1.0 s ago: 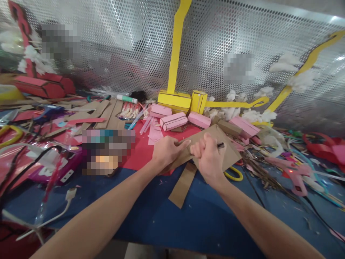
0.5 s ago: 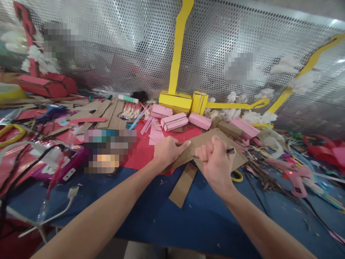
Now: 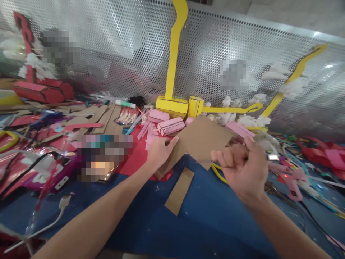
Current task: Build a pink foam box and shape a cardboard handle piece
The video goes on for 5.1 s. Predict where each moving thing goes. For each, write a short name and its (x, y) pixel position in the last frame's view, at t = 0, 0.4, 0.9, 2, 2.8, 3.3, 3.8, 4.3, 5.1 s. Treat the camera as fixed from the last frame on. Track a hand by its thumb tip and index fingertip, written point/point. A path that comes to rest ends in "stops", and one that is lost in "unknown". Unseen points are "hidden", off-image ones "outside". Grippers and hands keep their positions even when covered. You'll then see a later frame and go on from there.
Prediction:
L-shaped brown cardboard sheet: (198, 138) (191, 130) (197, 143) (187, 139) (186, 141) (186, 141) (187, 138) (184, 141) (184, 141)
narrow brown cardboard strip: (180, 191) (180, 191) (180, 191) (180, 191) (180, 191) (172, 192) (159, 197) stops
thin metal craft knife: (229, 158) (245, 162) (236, 146) (205, 137) (205, 136) (207, 136) (206, 137) stops
left hand: (177, 138)/(167, 151) (185, 141)/(184, 140) (192, 156)/(188, 155) (182, 147)/(181, 148) (178, 147)/(173, 151) (173, 197)/(163, 206) (187, 143)/(175, 152) (185, 146)/(179, 152) (183, 146)/(178, 151)
right hand: (245, 136)/(245, 169) (268, 139)/(257, 171) (256, 120)/(243, 153) (213, 112)/(212, 135) (207, 114)/(209, 135) (210, 114)/(210, 135) (209, 115)/(209, 138) (208, 116)/(208, 139) (207, 117)/(207, 140)

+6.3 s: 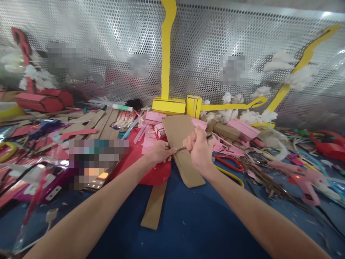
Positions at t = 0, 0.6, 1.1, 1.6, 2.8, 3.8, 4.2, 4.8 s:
L-shaped brown cardboard sheet: (180, 141) (180, 141) (180, 141) (180, 141) (189, 129) (212, 110) (193, 102) (198, 104)
thin metal craft knife: (193, 144) (195, 145) (195, 145) (195, 149) (239, 189) (199, 162) (193, 155) (202, 143)
left hand: (178, 150)/(172, 155) (179, 149)/(173, 154) (180, 149)/(174, 154) (179, 149)/(175, 153) (181, 139)/(179, 134) (206, 97)/(193, 101) (187, 90)/(176, 96) (194, 95)/(188, 97)
right hand: (194, 124)/(200, 144) (196, 125)/(202, 145) (197, 125)/(202, 145) (197, 129)/(201, 151) (263, 199)/(247, 191) (203, 170)/(194, 157) (199, 161)/(195, 163) (208, 150)/(204, 163)

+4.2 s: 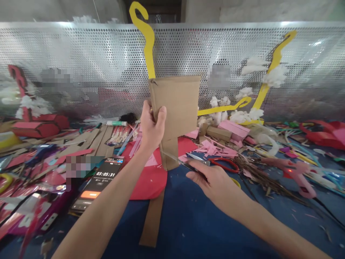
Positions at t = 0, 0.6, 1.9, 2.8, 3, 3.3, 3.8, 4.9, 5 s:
L-shaped brown cardboard sheet: (175, 115) (181, 116) (183, 116) (178, 116) (178, 116) (178, 117) (177, 118) (190, 117) (190, 117)
thin metal craft knife: (183, 163) (192, 151) (187, 158) (182, 153) (180, 152) (179, 151) (178, 150) (192, 151) (192, 153)
left hand: (167, 106)/(159, 111) (174, 109)/(171, 111) (179, 113)/(167, 130) (175, 113)/(168, 129) (173, 114)/(169, 129) (173, 114)/(171, 127) (173, 115)/(168, 130) (179, 139)/(173, 142) (179, 143)/(174, 146)
right hand: (189, 169)/(187, 171) (197, 156)/(197, 170) (192, 167)/(183, 154) (189, 161)/(182, 158) (188, 159)/(184, 165) (186, 158)/(186, 166) (184, 156)/(186, 165) (197, 158)/(196, 165) (197, 160)/(197, 167)

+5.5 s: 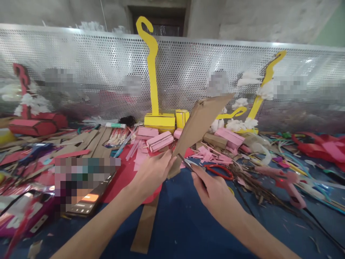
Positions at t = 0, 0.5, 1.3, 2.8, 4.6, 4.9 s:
L-shaped brown cardboard sheet: (198, 126) (250, 161) (219, 143) (172, 120) (179, 122) (178, 124)
thin metal craft knife: (188, 165) (189, 166) (190, 168) (169, 152) stops
left hand: (173, 158)/(170, 161) (174, 166)/(176, 167) (172, 165)/(174, 164) (161, 147)/(157, 156) (165, 146)/(163, 153) (165, 147)/(165, 152)

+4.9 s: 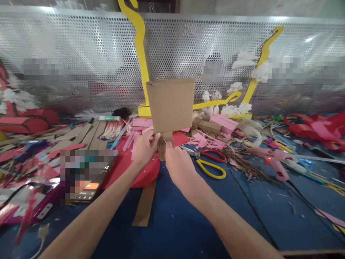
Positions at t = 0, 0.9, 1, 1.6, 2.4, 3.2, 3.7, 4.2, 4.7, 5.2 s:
L-shaped brown cardboard sheet: (170, 112) (165, 111) (166, 111) (181, 111) (182, 115) (181, 114) (178, 114) stops
thin metal craft knife: (165, 142) (170, 148) (171, 148) (176, 148) (171, 146) (169, 147) (168, 146) stops
left hand: (159, 135)/(159, 140) (159, 140)/(156, 147) (159, 140)/(157, 147) (165, 148)/(164, 152) (164, 146)/(162, 148) (164, 141)/(164, 140) (162, 140)/(164, 143) stops
right hand: (172, 153)/(169, 150) (175, 153)/(176, 158) (177, 153)/(178, 159) (180, 155)/(180, 158) (175, 151)/(176, 153) (177, 157)/(175, 156) (175, 157)/(172, 155) (174, 156)/(170, 155) stops

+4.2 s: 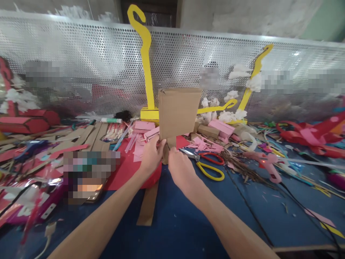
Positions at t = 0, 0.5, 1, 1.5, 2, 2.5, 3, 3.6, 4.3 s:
thin metal craft knife: (169, 147) (169, 148) (168, 148) (170, 151) (169, 149) (169, 151) (169, 154) (170, 151) (168, 150)
left hand: (164, 140)/(165, 143) (165, 140)/(167, 142) (165, 140)/(165, 143) (165, 141)/(166, 141) (164, 141)/(164, 145) (163, 142)/(165, 142) (164, 141)/(164, 143) (165, 143)/(166, 147) (165, 149)/(165, 152)
right hand: (176, 158)/(172, 157) (175, 158)/(172, 158) (175, 159)/(171, 157) (176, 162)/(172, 163) (175, 160)/(172, 158) (174, 161)/(171, 160) (175, 167)/(174, 165) (175, 161)/(172, 160) (170, 153)/(173, 156)

